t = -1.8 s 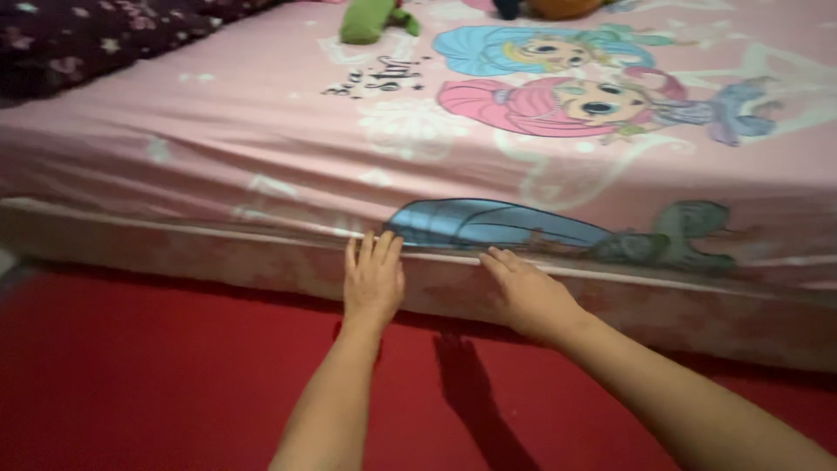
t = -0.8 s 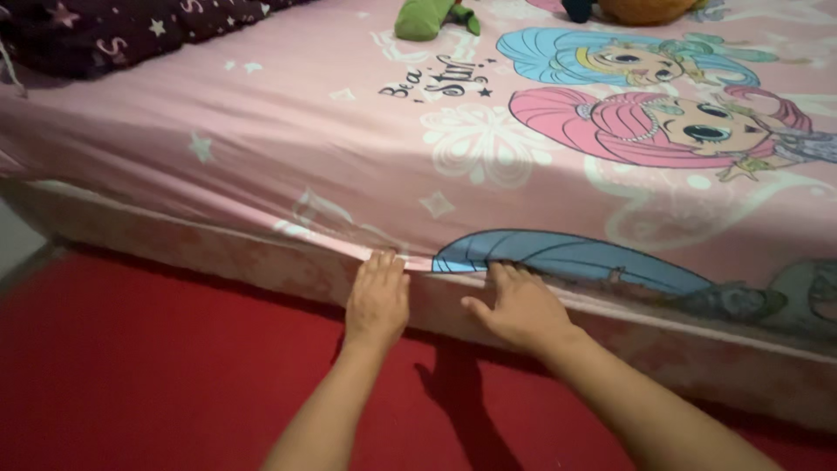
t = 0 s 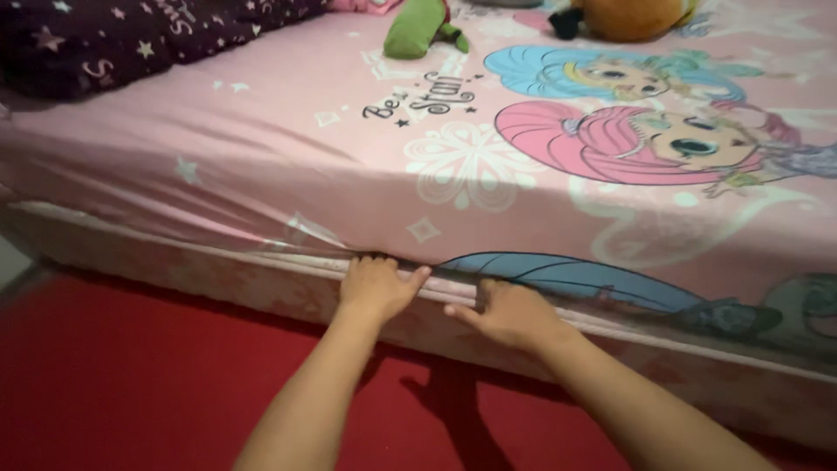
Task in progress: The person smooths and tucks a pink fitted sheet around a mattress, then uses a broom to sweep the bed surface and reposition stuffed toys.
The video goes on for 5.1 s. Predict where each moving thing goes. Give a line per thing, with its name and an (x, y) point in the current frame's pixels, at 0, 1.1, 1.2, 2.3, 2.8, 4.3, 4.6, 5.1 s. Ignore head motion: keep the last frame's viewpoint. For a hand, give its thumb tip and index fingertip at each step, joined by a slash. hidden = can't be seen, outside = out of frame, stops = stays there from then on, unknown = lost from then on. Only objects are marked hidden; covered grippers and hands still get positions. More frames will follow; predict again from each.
pink cartoon fitted sheet: (510, 150) (530, 103) (522, 92) (520, 12) (438, 18) (376, 1) outside (374, 45)
left hand: (428, 271)/(392, 260) (427, 294)/(421, 281) (443, 185)/(430, 191) (452, 125)/(433, 96) (428, 99)/(421, 112) (294, 87)/(300, 65) (284, 78)/(295, 71) (285, 91)/(297, 94)
right hand: (451, 311)/(488, 300) (556, 168)/(558, 140) (547, 187)/(544, 157) (533, 97)/(563, 107) (373, 90)/(376, 71) (324, 129)/(361, 108) (307, 124)/(346, 103) (312, 121)/(355, 104)

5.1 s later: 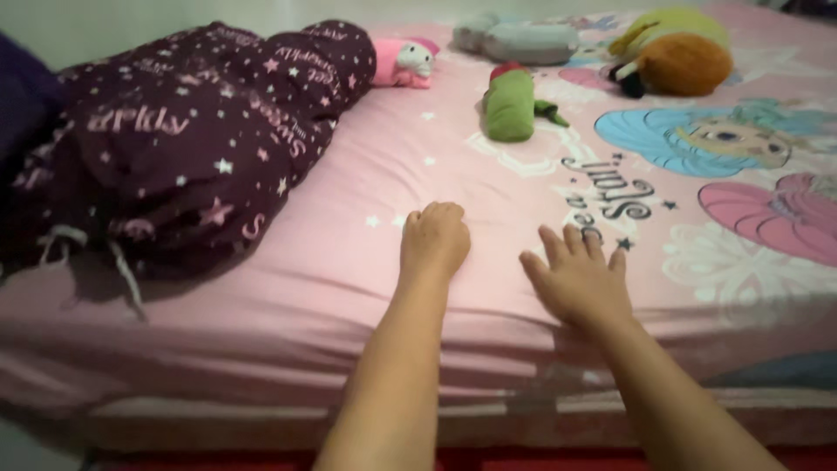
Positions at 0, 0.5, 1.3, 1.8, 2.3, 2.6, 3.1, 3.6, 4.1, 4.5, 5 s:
pink cartoon fitted sheet: (575, 170) (560, 204) (513, 248) (505, 247) (509, 227) (532, 220) (541, 214) (542, 225) (527, 226) (551, 211) (572, 198)
left hand: (456, 223)/(459, 221) (450, 331)/(452, 298) (386, 411)/(383, 397) (387, 414)/(383, 416) (386, 421)/(388, 418) (384, 408)/(387, 400) (419, 417)/(406, 391) (415, 408)/(417, 401) (410, 431)/(415, 422) (412, 425)/(419, 415) (404, 425)/(410, 427)
right hand: (524, 257)/(546, 225) (551, 286)/(564, 256) (517, 418)/(518, 393) (499, 411)/(494, 392) (501, 437)/(487, 421) (482, 420)/(482, 402) (459, 405)/(459, 390) (472, 405)/(460, 393) (478, 419)/(472, 417) (479, 421)/(470, 413) (517, 414)/(504, 405)

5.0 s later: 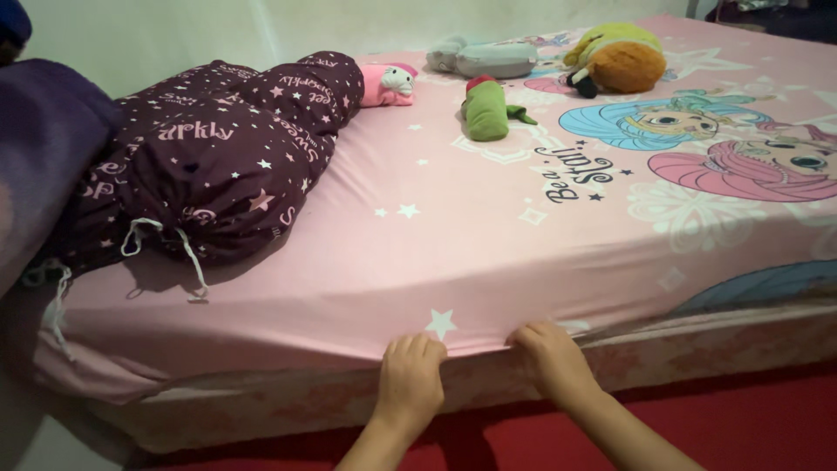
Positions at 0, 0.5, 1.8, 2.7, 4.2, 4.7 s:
pink cartoon fitted sheet: (549, 164) (537, 180) (510, 224) (512, 215) (419, 232) (397, 237)
left hand: (434, 358)/(439, 358) (434, 354)/(440, 350) (449, 367)/(444, 358) (439, 385)/(430, 358) (296, 372)/(297, 355) (290, 380)/(292, 375)
right hand: (525, 351)/(514, 344) (522, 352)/(512, 345) (481, 374)/(492, 349) (482, 358)/(494, 350) (372, 402)/(341, 364) (335, 393)/(322, 366)

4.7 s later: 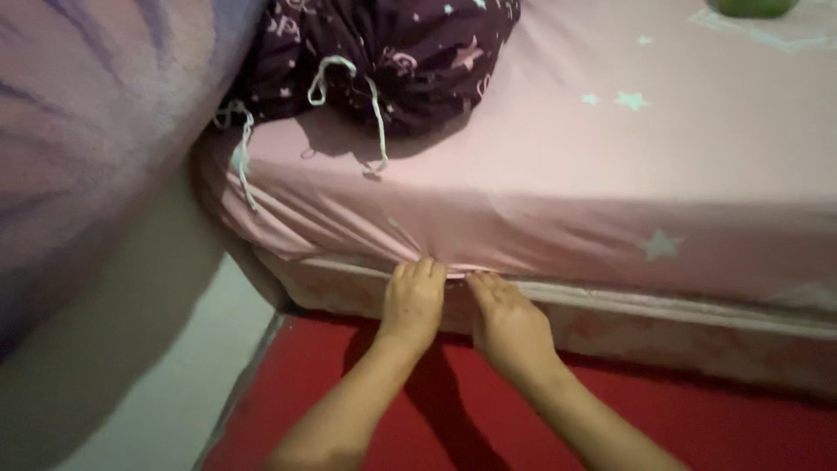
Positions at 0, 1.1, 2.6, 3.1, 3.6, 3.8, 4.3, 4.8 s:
pink cartoon fitted sheet: (628, 137) (746, 100) outside outside outside outside outside hidden
left hand: (437, 276)/(439, 272) (399, 234)/(400, 250) (753, 117)/(740, 131) (796, 337)/(816, 337) outside outside outside unknown
right hand: (481, 306)/(474, 272) (485, 332)/(476, 307) (831, 156)/(815, 165) outside outside outside outside unknown

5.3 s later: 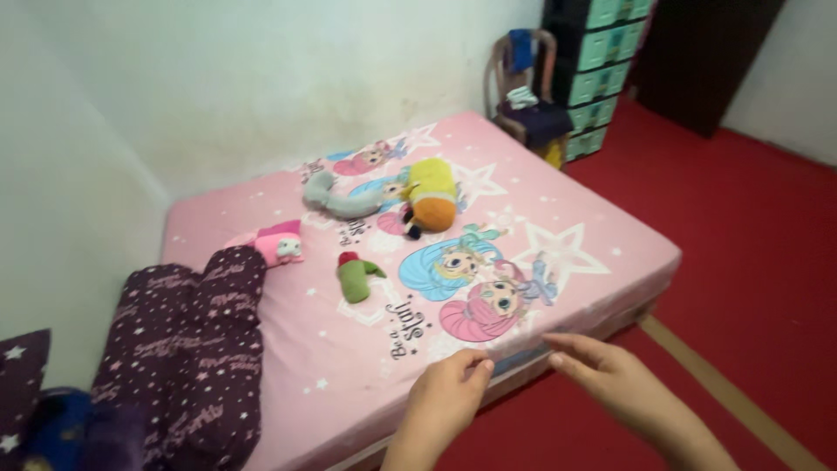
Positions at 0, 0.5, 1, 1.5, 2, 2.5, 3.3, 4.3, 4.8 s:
left hand: (490, 361)/(483, 355) (700, 333)/(684, 323) outside outside outside unknown
right hand: (549, 358)/(544, 340) (765, 355)/(747, 338) outside unknown

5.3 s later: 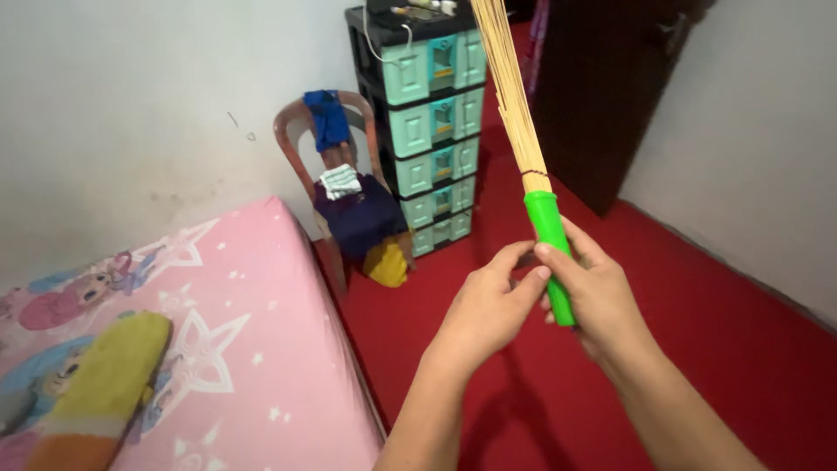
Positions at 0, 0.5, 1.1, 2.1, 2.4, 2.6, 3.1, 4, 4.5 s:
stick broom with green handle: (523, 141) (442, 50) (311, 74) (223, 138) (206, 165) (215, 184) (206, 216) (134, 229) (137, 227)
yellow and orange plush toy: (102, 396) (102, 396) (102, 396) (102, 396) (102, 396) (102, 396) (102, 396) (102, 396) (133, 378)
left hand: (543, 274)/(533, 245) (462, 130)/(458, 122) (356, 114)/(346, 111) (248, 142)/(237, 148) (233, 161)/(223, 170) (234, 189)/(228, 200) (227, 231)/(229, 244) (154, 291)/(166, 309) (150, 311)/(157, 318)
right hand: (545, 248)/(547, 219) (475, 110)/(466, 107) (350, 111)/(346, 110) (263, 159)/(266, 161) (262, 179)/(260, 173) (267, 195)/(264, 189) (261, 228)/(250, 224) (196, 234)/(185, 230) (195, 237)/(187, 230)

